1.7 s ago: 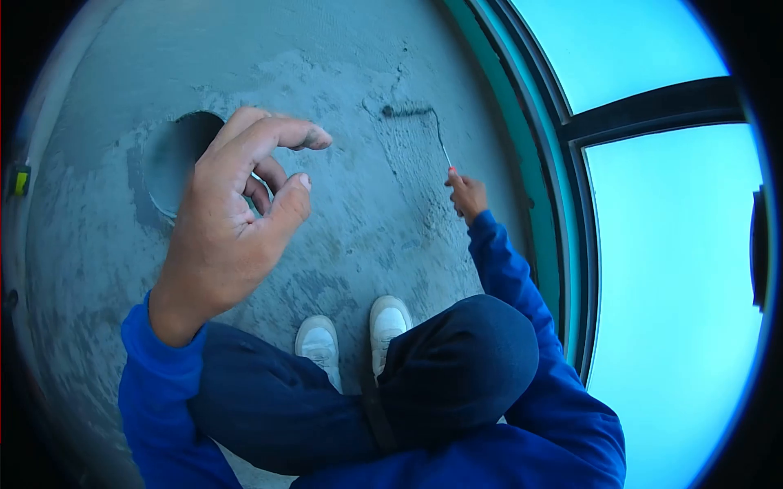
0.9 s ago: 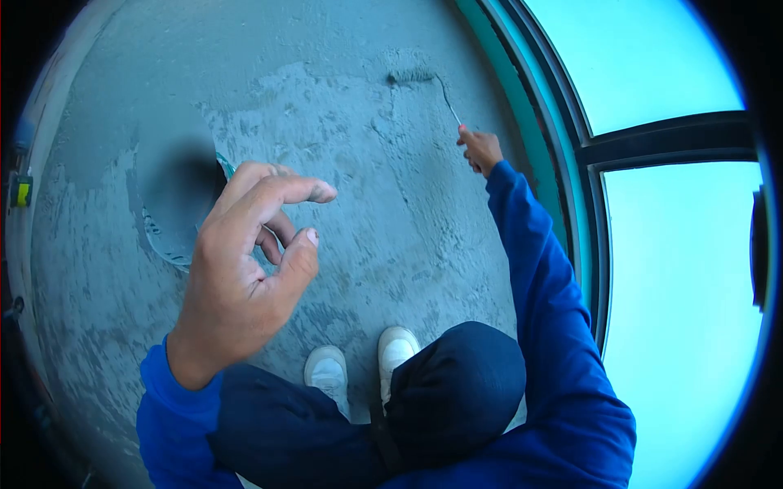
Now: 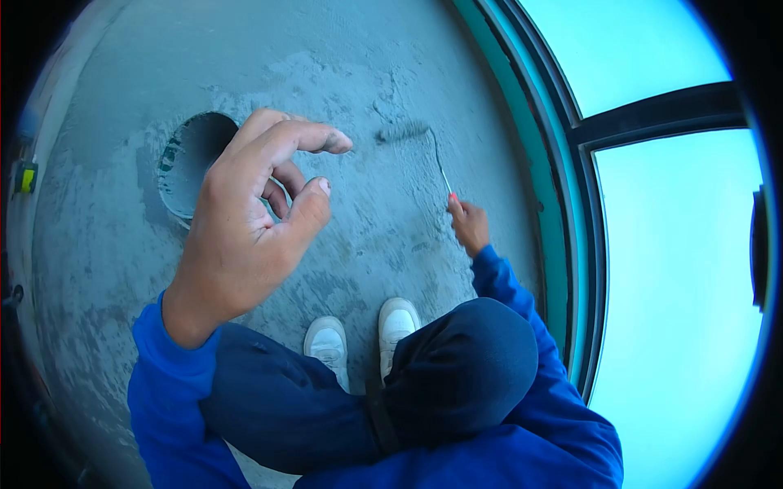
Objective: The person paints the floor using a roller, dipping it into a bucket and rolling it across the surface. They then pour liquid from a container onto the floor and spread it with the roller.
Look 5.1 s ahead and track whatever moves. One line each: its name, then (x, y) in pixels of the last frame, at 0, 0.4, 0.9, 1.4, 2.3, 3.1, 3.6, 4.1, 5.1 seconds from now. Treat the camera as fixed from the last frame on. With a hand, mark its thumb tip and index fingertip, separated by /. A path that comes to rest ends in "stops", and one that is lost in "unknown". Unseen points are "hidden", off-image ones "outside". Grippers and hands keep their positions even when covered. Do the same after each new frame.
small paint roller with red handle: (437, 150) (412, 52) (452, 164) (505, 324) (493, 187) (527, 274) (527, 250) (516, 318) (533, 319)
left hand: (315, 182)/(335, 144) (303, 151)/(321, 119) (313, 180)/(334, 134) (312, 213)/(330, 172) (302, 218)/(315, 175) (343, 230)/(357, 189) (336, 236)/(349, 192) (348, 231)/(366, 190) (339, 229)/(359, 188)
right hand: (452, 200)/(450, 213) (424, 75)/(422, 92) (473, 212)/(471, 227) (509, 376)/(506, 380) (507, 230)/(504, 241) (532, 315)/(526, 324) (535, 293)/(531, 303) (523, 358)/(520, 362) (538, 359)/(532, 369)

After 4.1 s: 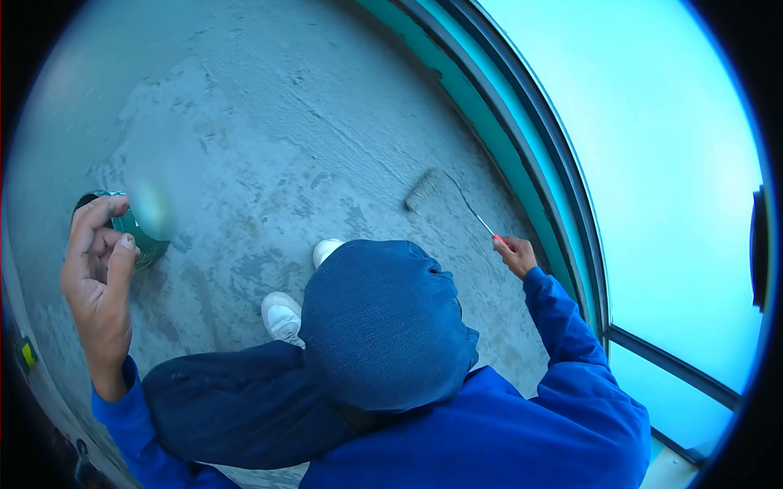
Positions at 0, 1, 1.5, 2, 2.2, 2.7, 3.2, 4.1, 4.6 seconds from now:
small paint roller with red handle: (466, 202) (487, 195) (334, 48) (377, 105) (423, 149) (287, 37) outside outside (220, 23)
left hand: (124, 243)/(119, 201) (115, 247)/(110, 205) (99, 258)/(92, 219) (99, 256)/(95, 219) (106, 247)/(101, 209) (100, 248)/(107, 230) (124, 134)/(128, 115) (174, 6)/(178, 32) (140, 11)/(150, 21)
right hand: (495, 242)/(496, 247) (514, 236)/(514, 250) (361, 74)/(369, 92) (415, 144)/(423, 156) (458, 199)/(461, 209) (316, 62)/(330, 77) (252, 3)/(259, 16) (220, 6)/(226, 18) (247, 33)/(264, 46)

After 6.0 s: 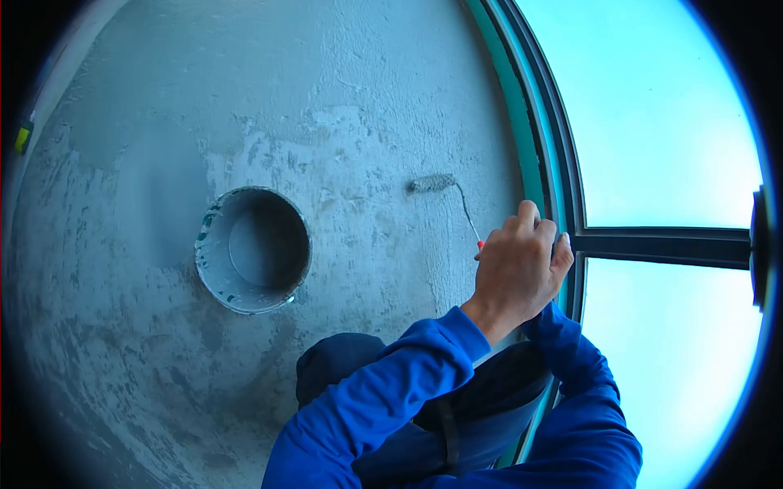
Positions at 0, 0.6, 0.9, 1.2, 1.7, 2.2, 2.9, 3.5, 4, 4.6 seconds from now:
small paint roller with red handle: (464, 203) (450, 110) (470, 191) (486, 323) (488, 371) (455, 196) (480, 391) (492, 299) (495, 374) (497, 324)
left hand: (564, 238)/(546, 236) (553, 244)/(535, 239) (567, 251)/(552, 247) (556, 231)/(546, 229) (526, 204)/(518, 196) (536, 253)/(522, 228) (176, 17)/(154, 14) unknown
right hand: (485, 255)/(481, 266) (460, 132)/(457, 145) (491, 238)/(492, 247) (492, 345)/(491, 349) (490, 417)/(486, 421) (460, 235)/(453, 244) (481, 432)/(480, 429) (488, 338)/(483, 335) (496, 414)/(495, 412) (500, 363)/(497, 362)

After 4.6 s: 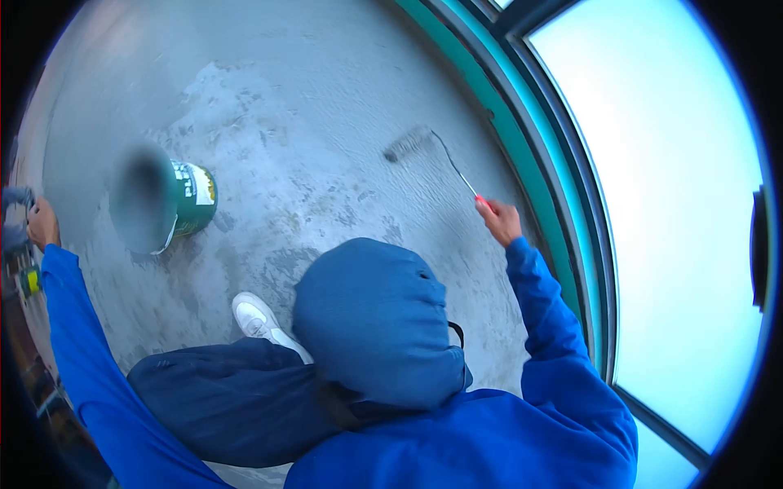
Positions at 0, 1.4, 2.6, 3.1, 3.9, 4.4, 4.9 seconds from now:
small paint roller with red handle: (450, 158) (481, 193) (359, 15) (464, 118) outside (382, 44) (362, 2)
left hand: (40, 196)/(37, 205) (69, 201)/(74, 205) (60, 294)/(62, 303) (64, 256)/(66, 265) (69, 290)/(72, 300) (69, 268)/(70, 276) (67, 286)/(69, 292)
right hand: (479, 204)/(483, 207) (499, 240)/(499, 253) (388, 38)/(395, 50) (494, 167)/(496, 178) outside/(351, 8) (414, 74)/(421, 87) (384, 22)/(389, 35)

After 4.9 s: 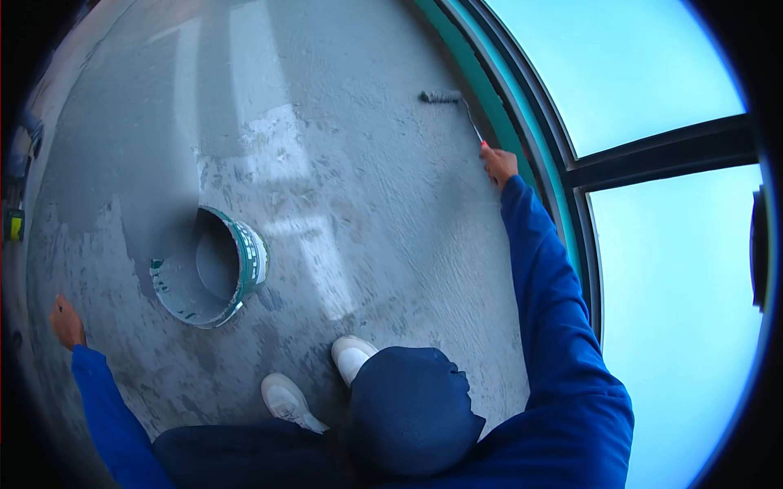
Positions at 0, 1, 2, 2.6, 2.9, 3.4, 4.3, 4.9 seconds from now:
small paint roller with red handle: (469, 112) (512, 248) (402, 76) (466, 221) (466, 253) (367, 80) (469, 298) (495, 348)
left hand: (59, 295)/(59, 299) (66, 269)/(66, 274) (56, 308)/(55, 314) (63, 271)/(63, 276) (64, 272)/(64, 276) (64, 298)/(64, 303) (64, 272)/(64, 275) (62, 275)/(60, 277)
right hand: (483, 144)/(481, 157) (527, 297)/(528, 301) (419, 100)/(420, 114) (488, 272)/(490, 280) (488, 305)/(489, 309) (382, 109)/(389, 122) (482, 350)/(486, 347) (500, 395)/(503, 393)

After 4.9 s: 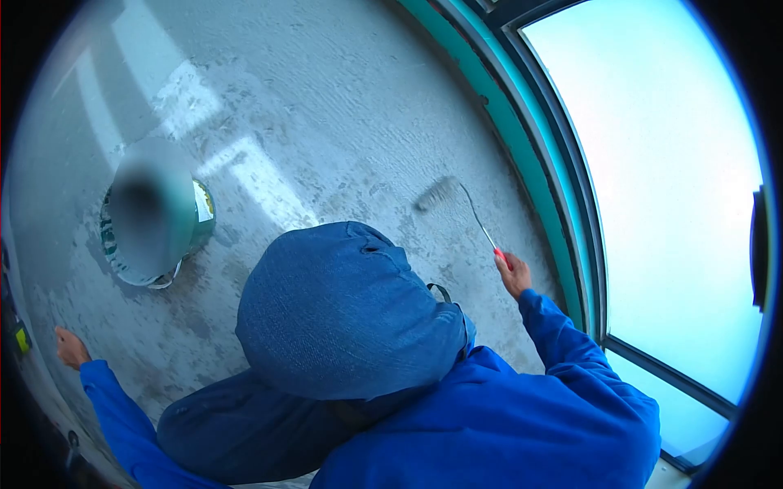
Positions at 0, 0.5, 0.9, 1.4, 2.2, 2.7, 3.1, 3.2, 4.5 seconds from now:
small paint roller with red handle: (473, 209) (436, 134) (513, 232) (389, 113) (244, 13) (372, 110) (265, 2) outside (157, 32)
left hand: (58, 326)/(59, 331) (57, 338)/(60, 342) (58, 323)/(60, 327) (59, 333)/(63, 338) (68, 334)/(71, 342) (60, 308)/(64, 314) (63, 334)/(69, 339) (65, 339)/(71, 346) (66, 318)/(72, 325)
right hand: (497, 258)/(501, 257) (470, 183)/(473, 183) (532, 280)/(533, 282) (430, 160)/(437, 160) (266, 25)/(287, 28) (409, 157)/(419, 162) (284, 22)/(302, 25) (268, 10)/(287, 12) (173, 41)/(191, 38)

